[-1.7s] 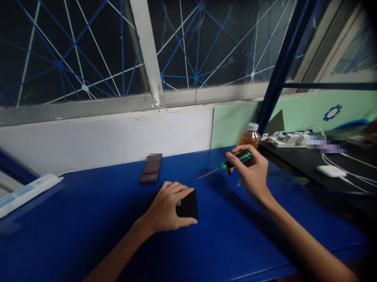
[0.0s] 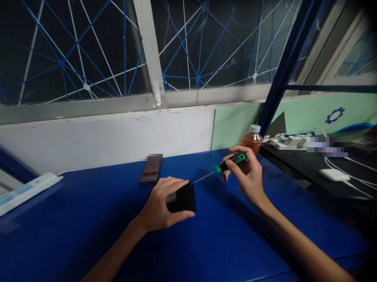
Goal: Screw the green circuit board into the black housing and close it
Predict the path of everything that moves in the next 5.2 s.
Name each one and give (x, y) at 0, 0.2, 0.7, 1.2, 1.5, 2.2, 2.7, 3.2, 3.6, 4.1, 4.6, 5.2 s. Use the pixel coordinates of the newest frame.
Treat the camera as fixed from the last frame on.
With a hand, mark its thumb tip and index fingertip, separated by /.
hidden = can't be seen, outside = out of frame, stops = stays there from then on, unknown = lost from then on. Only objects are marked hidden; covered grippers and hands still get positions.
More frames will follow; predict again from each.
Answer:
right hand: (228, 161)/(233, 151) (227, 160)/(231, 154) (231, 158)/(230, 155) (231, 159)/(231, 153) (231, 158)/(229, 157) (227, 159)/(230, 156) (226, 159)/(229, 159) (228, 158)/(229, 160) (226, 159)/(229, 155) (227, 160)/(228, 154) (228, 162)/(231, 151) (227, 161)/(231, 154)

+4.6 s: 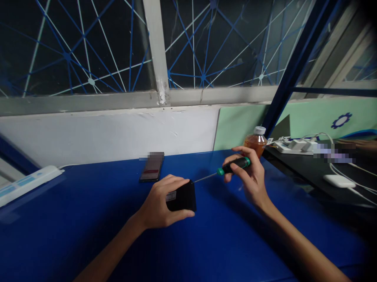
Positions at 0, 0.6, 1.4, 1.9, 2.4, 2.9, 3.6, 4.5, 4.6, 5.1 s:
black housing: (181, 198) (182, 200) (182, 199) (182, 201) (181, 202) (181, 202) (182, 207) (182, 201) (182, 201) (185, 208)
green and black screwdriver: (227, 168) (228, 169) (228, 167) (227, 167) (228, 167) (226, 168) (225, 170) (222, 173) stops
left hand: (193, 216)/(192, 184) (194, 217)/(192, 186) (195, 218)/(193, 185) (194, 218)/(194, 187) (194, 216)/(194, 186) (193, 217)/(194, 187) (192, 220)/(197, 195) (193, 202)/(192, 194) (194, 202)/(193, 195) (192, 197)/(194, 199)
right hand: (232, 163)/(235, 152) (231, 162)/(235, 156) (233, 162)/(235, 155) (231, 162)/(235, 154) (229, 162)/(234, 153) (224, 164)/(231, 153) (222, 164)/(225, 158) (221, 166)/(225, 160) stops

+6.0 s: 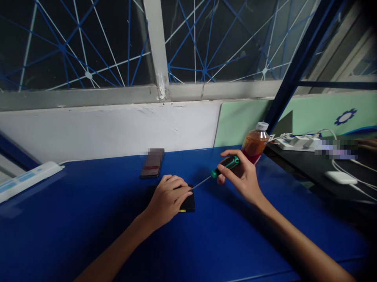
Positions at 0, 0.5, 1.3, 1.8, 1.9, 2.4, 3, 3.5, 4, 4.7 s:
black housing: (186, 204) (184, 196) (182, 202) (179, 185) stops
green and black screwdriver: (220, 169) (223, 167) (227, 167) (236, 163) (235, 164) (231, 167) stops
left hand: (189, 191)/(193, 193) (194, 201)/(195, 178) (189, 214)/(195, 185) (190, 196)/(188, 167) (188, 195)/(187, 166) (189, 195)/(188, 167) stops
right hand: (220, 167)/(224, 157) (223, 164)/(228, 154) (226, 162)/(232, 154) (238, 157)/(243, 150) (236, 158)/(242, 151) (233, 163)/(238, 154) (239, 165)/(240, 153) (240, 163)/(239, 154) stops

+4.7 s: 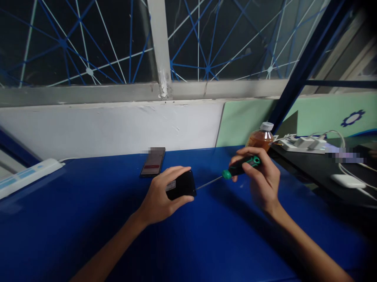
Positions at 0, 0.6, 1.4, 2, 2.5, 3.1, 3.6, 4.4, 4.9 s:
right hand: (244, 162)/(242, 155) (241, 162)/(242, 157) (240, 164)/(243, 159) (240, 163)/(240, 157) (243, 163)/(242, 155) (235, 163)/(238, 156) (232, 164)/(239, 152) (230, 166)/(237, 156) (227, 168)/(236, 156)

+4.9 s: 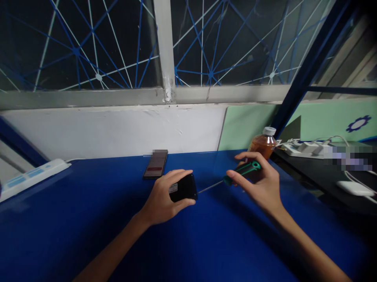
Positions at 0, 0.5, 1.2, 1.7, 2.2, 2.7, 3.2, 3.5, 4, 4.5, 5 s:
black housing: (183, 189) (185, 194) (185, 195) (185, 196) (181, 199) stops
green and black screwdriver: (234, 176) (236, 174) (237, 169) (234, 169) (224, 189) (224, 187) (224, 187) (223, 189) (224, 187) stops
left hand: (193, 200)/(193, 172) (195, 209)/(198, 176) (195, 210)/(199, 176) (196, 210)/(199, 177) (192, 213)/(197, 181) (192, 213)/(198, 182) (196, 215)/(197, 188) stops
right hand: (229, 172)/(238, 160) (232, 166)/(241, 159) (234, 162)/(243, 160) (234, 162)/(241, 159) (225, 189)/(226, 193) (215, 180)/(225, 193) (218, 190)/(224, 191) (216, 186)/(226, 198) (216, 195)/(223, 188) (218, 193)/(222, 189) (218, 187)/(220, 185)

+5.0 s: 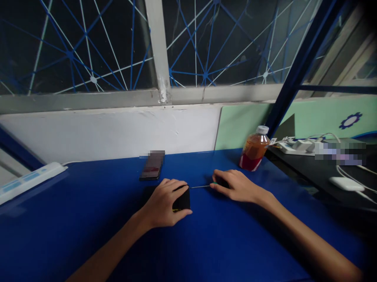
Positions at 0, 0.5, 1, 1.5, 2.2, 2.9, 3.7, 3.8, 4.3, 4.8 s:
left hand: (191, 213)/(193, 188) (192, 213)/(193, 188) (192, 213)/(193, 188) (191, 213)/(192, 188) (190, 213)/(192, 189) (191, 213)/(192, 189) (190, 213)/(196, 196) stops

